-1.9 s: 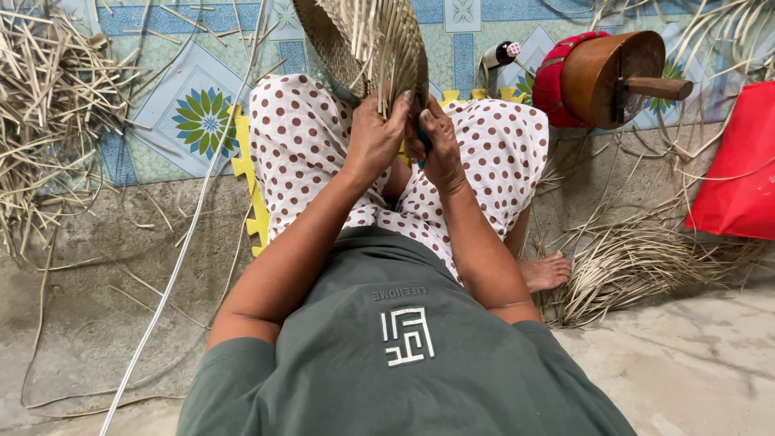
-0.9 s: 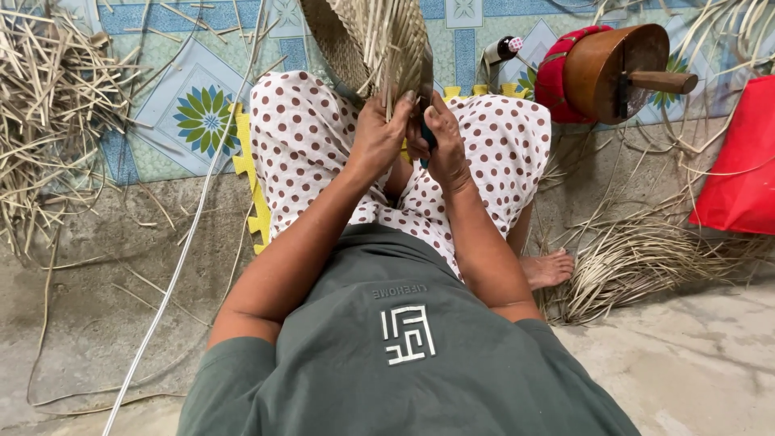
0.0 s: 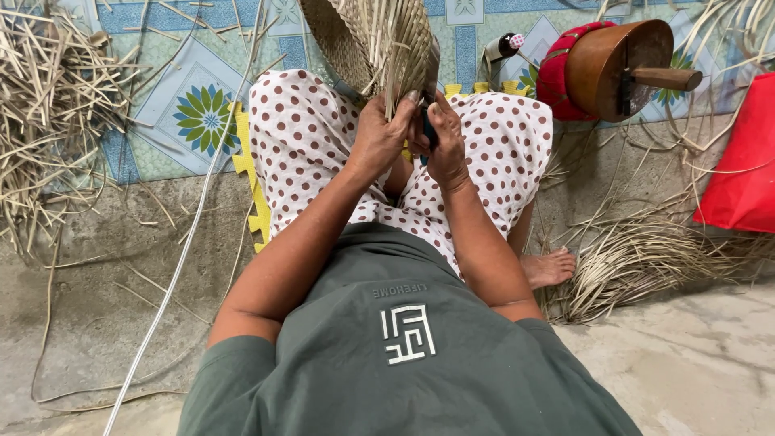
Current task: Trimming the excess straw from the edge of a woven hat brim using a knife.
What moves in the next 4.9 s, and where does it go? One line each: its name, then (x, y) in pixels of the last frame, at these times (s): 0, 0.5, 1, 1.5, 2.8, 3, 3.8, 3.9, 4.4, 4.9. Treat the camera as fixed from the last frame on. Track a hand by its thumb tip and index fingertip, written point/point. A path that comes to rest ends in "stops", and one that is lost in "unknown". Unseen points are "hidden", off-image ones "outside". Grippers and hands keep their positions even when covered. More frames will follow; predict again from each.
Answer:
knife with teal handle: (430, 97) (426, 120) (437, 91) (425, 112) (431, 96) (431, 99) (438, 92) (438, 92) (436, 97) (427, 108)
left hand: (422, 93)/(426, 114) (412, 111)/(415, 130) (28, 37)/outside (391, 61)/(376, 97) (419, 87)/(416, 94) (418, 86)/(414, 94) (419, 87)/(424, 94) (421, 88)/(424, 98) (424, 86)/(430, 91) (416, 87)/(410, 102)
right hand: (437, 108)/(424, 86) (429, 103)/(417, 87) (438, 104)/(427, 82) (424, 111)/(406, 101) (434, 103)/(417, 93) (432, 101)/(416, 93) (441, 101)/(421, 82) (442, 102)/(421, 82) (436, 99)/(426, 94) (428, 101)/(418, 90)

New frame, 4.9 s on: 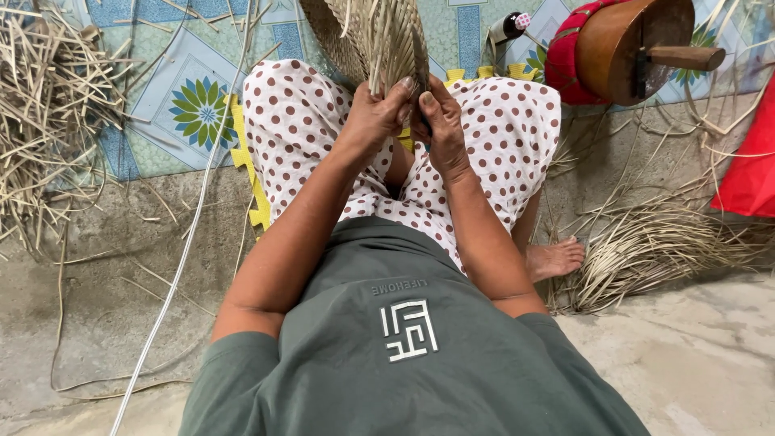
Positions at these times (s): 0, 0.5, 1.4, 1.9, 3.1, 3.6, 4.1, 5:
woven straw hat: (367, 36) (365, 35) (373, 37) (366, 37) (323, 30) (326, 25) (325, 15) (307, 36)
knife with teal handle: (423, 103) (430, 97) (443, 82) (438, 104) (444, 79) (463, 62) (457, 71) (396, 93)
left hand: (410, 82)/(404, 97) (410, 78)/(415, 84) (423, 88)/(428, 99) (412, 110)/(411, 133) (322, 72)/(319, 89) (314, 59)/(315, 70) (295, 25)/(344, 40) (372, 104)/(372, 108)
right hand: (422, 96)/(412, 84) (432, 95)/(421, 90) (443, 91)/(433, 75) (436, 90)/(422, 76) (426, 97)/(418, 85) (434, 76)/(431, 78) (423, 89)/(419, 87) (408, 101)/(377, 81)

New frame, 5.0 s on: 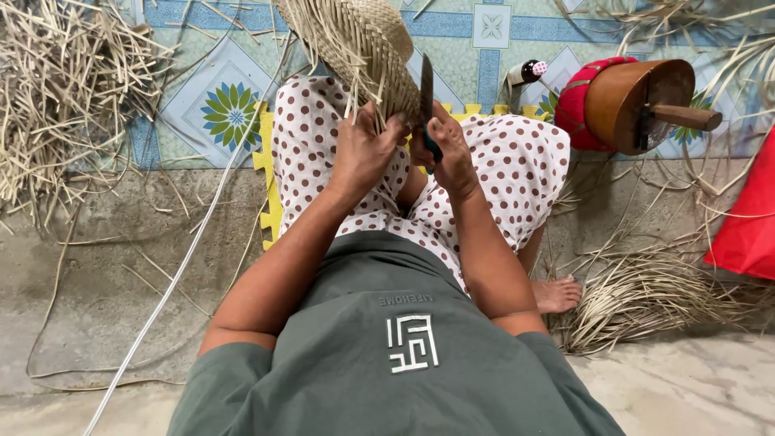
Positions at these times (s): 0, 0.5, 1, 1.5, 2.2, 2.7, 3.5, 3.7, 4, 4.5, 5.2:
woven straw hat: (355, 51) (364, 51) (365, 49) (363, 52) (366, 57) (366, 54) (357, 42) (353, 36) (378, 43) (385, 44) (391, 40)
knife with teal handle: (426, 111) (424, 113) (425, 109) (425, 107) (423, 109) (424, 116) (427, 118) (428, 118) (449, 107) stops
left hand: (407, 116)/(405, 121) (405, 111)/(398, 108) (412, 106)/(404, 99) (417, 107)/(401, 94) (405, 104)/(404, 114) (410, 118)/(403, 130) (252, 52)/(268, 66) (394, 67)/(376, 98) (406, 102)/(408, 111) (424, 80)/(430, 102) (434, 90)/(436, 92)
right hand: (436, 120)/(409, 100) (433, 118)/(410, 97) (431, 117)/(411, 97) (430, 117)/(412, 96) (424, 117)/(412, 98) (424, 120)/(414, 100) (430, 123)/(428, 138) (430, 125)/(412, 120) (452, 114)/(426, 105) (449, 113)/(432, 110) (450, 110)/(435, 108)

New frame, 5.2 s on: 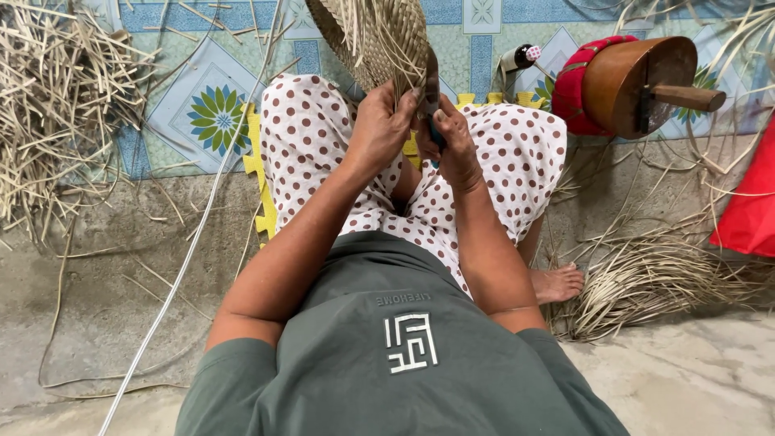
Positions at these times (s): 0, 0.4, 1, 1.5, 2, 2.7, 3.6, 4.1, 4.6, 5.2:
woven straw hat: (369, 42) (370, 41) (371, 43) (369, 45) (373, 47) (387, 54) (387, 58) (372, 44) (385, 45) (397, 51)
knife with teal handle: (432, 103) (436, 104) (434, 103) (431, 110) (440, 102) (444, 106) (444, 113) (431, 116) (446, 105) (455, 101)
left hand: (418, 91)/(421, 92) (419, 93)/(425, 100) (420, 89)/(415, 93) (415, 90)/(418, 109) (414, 97)/(423, 91) (429, 102)/(417, 90) (27, 74)/outside (413, 82)/(392, 124) (420, 96)/(426, 89) (438, 99)/(443, 101)
right hand: (434, 113)/(420, 110) (438, 111)/(416, 110) (434, 111)/(418, 103) (430, 109)/(418, 102) (440, 114)/(423, 92) (443, 109)/(435, 101) (447, 113)/(436, 98) (430, 122)/(413, 104) (450, 114)/(430, 95) (455, 110)/(438, 100)

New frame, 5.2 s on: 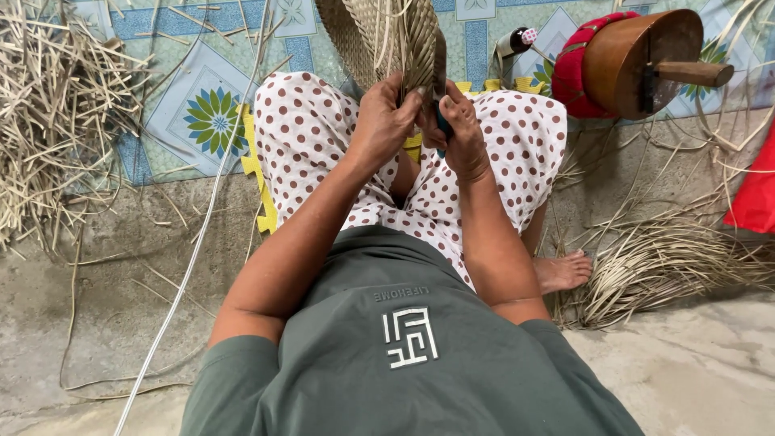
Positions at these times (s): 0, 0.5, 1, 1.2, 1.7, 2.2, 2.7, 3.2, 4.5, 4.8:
woven straw hat: (378, 42) (377, 42) (372, 43) (381, 45) (381, 47) (373, 50) (363, 53) (372, 54) (372, 42) (372, 44)
knife with teal handle: (440, 91) (436, 96) (436, 94) (447, 91) (444, 90) (436, 98) (429, 112) (435, 104) (449, 95) (448, 91)
left hand: (423, 90)/(429, 91) (425, 91)/(427, 96) (414, 85)/(420, 87) (424, 93)/(432, 95) (428, 94)/(435, 101) (425, 98)/(431, 98) (412, 113)/(420, 106) (94, 77)/(94, 87) (413, 88)/(416, 90) (413, 90)/(421, 94)
right hand: (440, 100)/(422, 91) (437, 97)/(424, 95) (439, 100)/(421, 83) (449, 96)/(427, 79) (446, 96)/(431, 85) (437, 101)/(422, 92) (426, 107)/(413, 96) (439, 106)/(428, 84) (454, 101)/(429, 120) (456, 96)/(428, 124)

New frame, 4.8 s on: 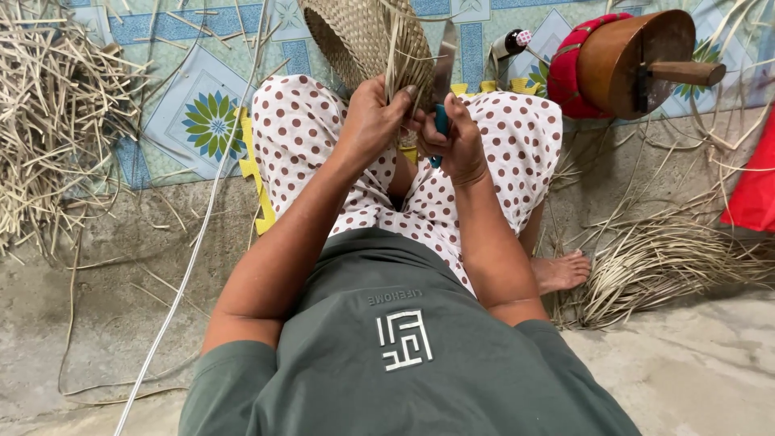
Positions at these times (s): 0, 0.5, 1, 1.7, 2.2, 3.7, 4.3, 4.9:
woven straw hat: (367, 45) (362, 49) (368, 48) (373, 48) (375, 51) (373, 54) (368, 54) (347, 49)
knife with teal handle: (442, 91) (429, 95) (430, 96) (435, 99) (436, 98) (429, 108) (426, 104) (433, 102)
left hand: (408, 91)/(416, 94) (410, 96)/(415, 100) (413, 91)/(416, 101) (415, 93)/(425, 92) (420, 95)/(428, 95) (408, 100)/(415, 108) (409, 117)/(400, 132) (106, 75)/(87, 76)
right hand: (450, 96)/(423, 123) (435, 104)/(415, 84) (432, 101)/(419, 81) (439, 102)/(419, 81) (438, 100)/(427, 85) (431, 106)/(415, 90) (427, 109)/(417, 86) (439, 110)/(408, 97)

